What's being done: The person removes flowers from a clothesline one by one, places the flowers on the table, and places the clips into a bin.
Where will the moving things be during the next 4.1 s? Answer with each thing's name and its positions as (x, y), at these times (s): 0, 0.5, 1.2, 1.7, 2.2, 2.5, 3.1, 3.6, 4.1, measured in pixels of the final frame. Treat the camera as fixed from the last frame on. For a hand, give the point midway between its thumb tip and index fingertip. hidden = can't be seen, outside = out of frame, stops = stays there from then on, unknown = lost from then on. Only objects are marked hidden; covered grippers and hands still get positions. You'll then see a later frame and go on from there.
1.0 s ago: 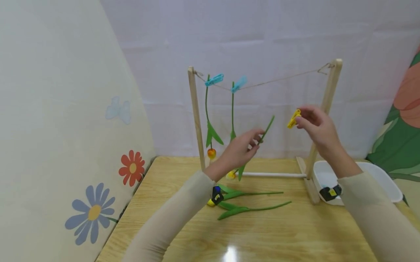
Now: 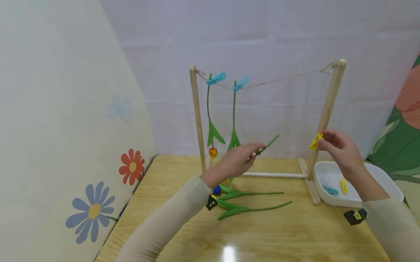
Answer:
yellow clothespin: (316, 140) (337, 145) (346, 157) (351, 163) (352, 167) (358, 172) (361, 176) (360, 179) (356, 192)
cream-yellow tulip: (259, 152) (256, 158) (262, 173) (232, 181) (235, 183) (236, 184) (237, 186) (238, 187) (248, 193)
left hand: (246, 151) (245, 159) (251, 175) (255, 183) (257, 187) (258, 191) (261, 197) (262, 200) (261, 201)
right hand: (303, 138) (326, 143) (334, 153) (337, 158) (337, 162) (345, 165) (348, 170) (348, 174) (348, 174)

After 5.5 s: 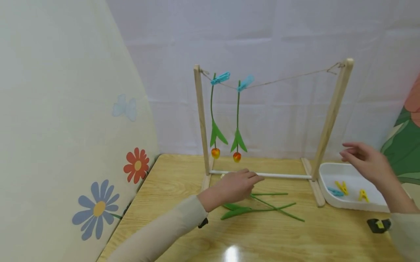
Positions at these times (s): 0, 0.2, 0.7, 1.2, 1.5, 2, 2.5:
left hand: (244, 182) (241, 177) (235, 165) (229, 153) (226, 144) (221, 129) unknown
right hand: (325, 148) (321, 146) (311, 137) (300, 127) (293, 121) (285, 104) unknown

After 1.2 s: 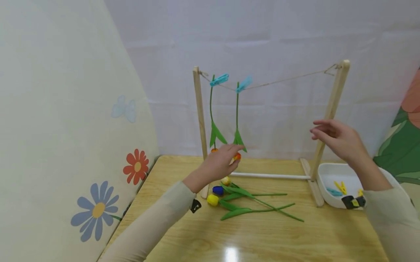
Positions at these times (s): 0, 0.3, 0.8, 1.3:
left hand: (229, 154) (225, 145) (220, 130) unknown
right hand: (298, 128) (292, 121) (283, 105) unknown

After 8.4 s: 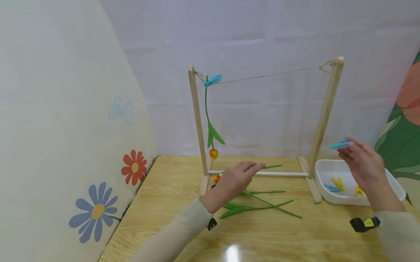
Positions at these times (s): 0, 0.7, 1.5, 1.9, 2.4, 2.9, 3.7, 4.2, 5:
light blue clothespin: (341, 145) (349, 152) (356, 159) (358, 161) (356, 164) (356, 164) (350, 189) stops
red-orange tulip: (256, 168) (248, 174) (232, 181) (232, 184) (234, 187) (236, 187) (244, 194) stops
left hand: (244, 167) (249, 176) (255, 190) (258, 196) (258, 200) (258, 202) (257, 203) (248, 201) (238, 190)
right hand: (332, 141) (340, 148) (347, 152) (347, 154) (344, 156) (342, 155) (342, 154) (338, 147) (328, 135)

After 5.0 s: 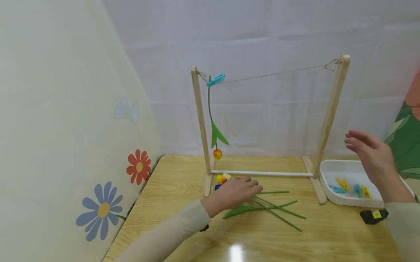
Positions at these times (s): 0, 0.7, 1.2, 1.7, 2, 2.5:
left hand: (241, 190) (233, 171) (225, 153) (217, 138) (213, 131) (207, 119)
right hand: (333, 135) (323, 119) (313, 110) (302, 102) (291, 99) (280, 91)

